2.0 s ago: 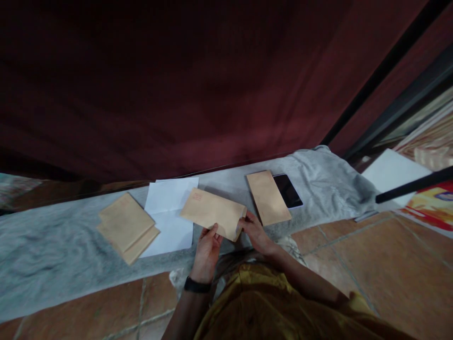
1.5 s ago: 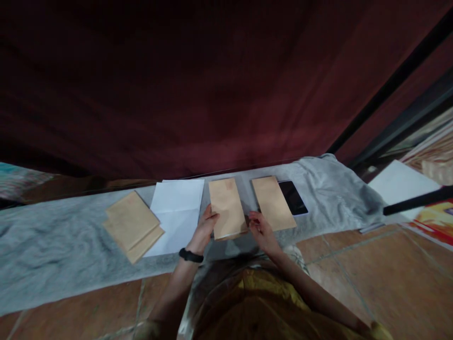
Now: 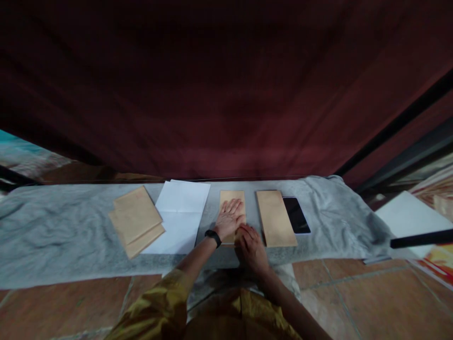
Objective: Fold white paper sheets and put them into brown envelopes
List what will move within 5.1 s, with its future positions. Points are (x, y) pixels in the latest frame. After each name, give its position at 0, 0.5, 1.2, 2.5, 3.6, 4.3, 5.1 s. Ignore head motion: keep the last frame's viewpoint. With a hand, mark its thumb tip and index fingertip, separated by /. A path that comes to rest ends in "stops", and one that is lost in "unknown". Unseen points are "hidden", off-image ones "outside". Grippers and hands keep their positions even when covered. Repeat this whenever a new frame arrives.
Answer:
brown envelope: (232, 217) (233, 217) (232, 215) (233, 214) (233, 214) (234, 215) (241, 204)
left hand: (243, 217)/(244, 204) (240, 239)/(240, 222) (232, 244)/(237, 233) (236, 238)/(242, 227) (243, 230)/(246, 217) (228, 235)/(223, 220) (236, 227)/(234, 216)
right hand: (243, 240)/(238, 227) (234, 208)/(233, 198) (240, 239)/(235, 227) (241, 244)/(236, 235) (241, 255)/(236, 242) (242, 254)/(235, 240) (243, 234)/(240, 220)

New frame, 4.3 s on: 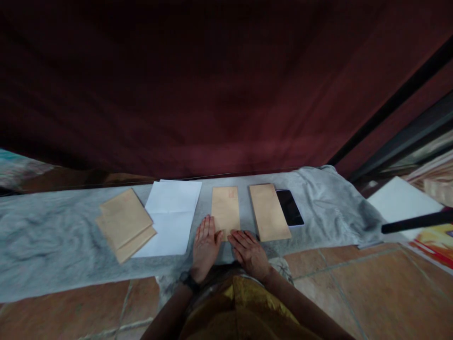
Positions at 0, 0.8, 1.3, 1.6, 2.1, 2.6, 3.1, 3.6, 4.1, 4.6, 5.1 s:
brown envelope: (226, 212) (232, 201) (232, 211) (232, 214) (232, 214) (233, 214) (233, 212) stops
left hand: (221, 233)/(215, 218) (227, 225)/(225, 214) (231, 231)/(228, 222) (223, 233)/(220, 220) (243, 206)/(241, 194) (247, 209)/(246, 198) (246, 236)/(247, 219) (237, 264)/(240, 240) (234, 266)/(236, 241) (230, 268)/(232, 241) (236, 235)/(234, 218)
right hand: (235, 251)/(227, 238) (235, 231)/(232, 217) (238, 241)/(231, 244) (235, 252)/(234, 233) (235, 254)/(235, 233) (234, 256)/(235, 232) (239, 259)/(236, 241) (246, 250)/(237, 236) (229, 213)/(233, 200) (231, 216)/(237, 202) (235, 249)/(235, 230)

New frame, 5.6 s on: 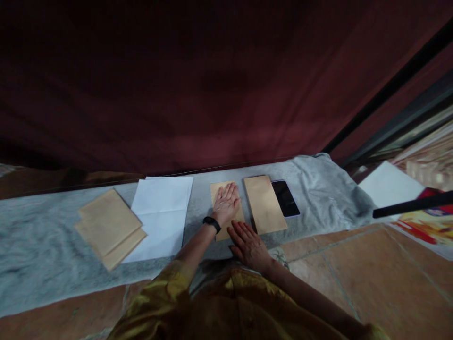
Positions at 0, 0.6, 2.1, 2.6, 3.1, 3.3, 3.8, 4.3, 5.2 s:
left hand: (238, 200)/(237, 188) (238, 219)/(241, 205) (219, 241)/(226, 231) (228, 229)/(229, 225) (215, 232)/(215, 231) (227, 221)/(228, 211) (238, 200)/(237, 188) (239, 223)/(241, 208) (232, 257)/(234, 236)
right hand: (233, 249)/(229, 230) (234, 249)/(229, 233) (236, 234)/(229, 223) (237, 228)/(227, 227) (231, 254)/(225, 235) (229, 255)/(226, 236) (231, 253)/(226, 235) (229, 255)/(227, 237) (226, 205)/(229, 192)

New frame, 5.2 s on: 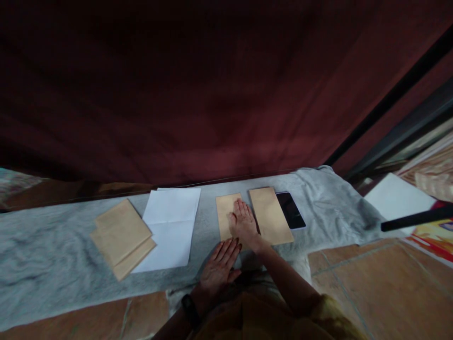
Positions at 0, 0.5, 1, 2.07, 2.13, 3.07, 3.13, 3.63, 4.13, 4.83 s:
brown envelope: (231, 222) (231, 222) (230, 227) (234, 221) (235, 222) (240, 221) (240, 220) (238, 219) (240, 221) (276, 217)
right hand: (232, 215)/(236, 203) (243, 267)/(238, 249) (247, 272)/(243, 254) (241, 269)/(242, 246) (240, 268)/(242, 245) (244, 255)/(236, 260) (243, 260)/(237, 251) (237, 268)/(240, 242) (241, 264)/(240, 243) (296, 245)/(293, 233)

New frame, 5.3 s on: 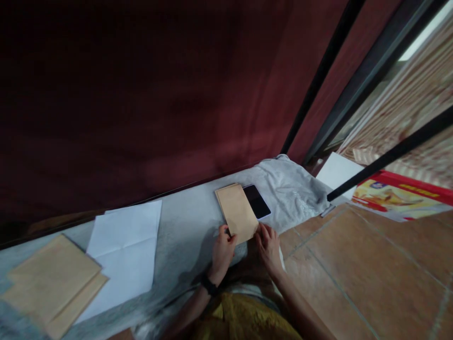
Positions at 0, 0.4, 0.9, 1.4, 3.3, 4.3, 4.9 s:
creased white paper sheet: (123, 252) (123, 252) (123, 252) (123, 252) (114, 259) (173, 246) (176, 245)
left hand: (235, 236)/(231, 228) (238, 248)/(231, 226) (238, 242)/(236, 230) (241, 245)/(241, 240) (157, 264)/(139, 256) (209, 264)/(210, 250) (196, 261)/(187, 244)
right hand: (258, 235)/(258, 225) (258, 237)/(259, 224) (258, 234)/(258, 225) (257, 235)/(258, 223) (239, 253)/(234, 240) (208, 247)/(208, 238) (193, 251)/(190, 236)

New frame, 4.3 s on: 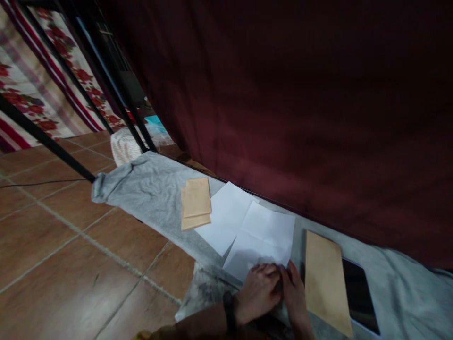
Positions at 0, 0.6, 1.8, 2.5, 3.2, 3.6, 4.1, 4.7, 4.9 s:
creased white paper sheet: (263, 243) (266, 245) (266, 245) (267, 247) (266, 245) (267, 244) (272, 245) stops
left hand: (280, 291)/(284, 278) (263, 270)/(265, 249) (263, 232)/(263, 222) (273, 225)/(271, 214) (269, 218)/(270, 207) (269, 217)/(270, 205) (267, 265)/(269, 247) (250, 278)/(253, 254) (244, 278)/(250, 255)
right hand: (283, 273)/(280, 263) (271, 262)/(274, 247) (265, 249)/(267, 234) (265, 248)/(265, 237) (278, 226)/(287, 219) (267, 249)/(277, 238) (269, 259)/(280, 245) (275, 284)/(289, 268) (277, 297)/(290, 278)

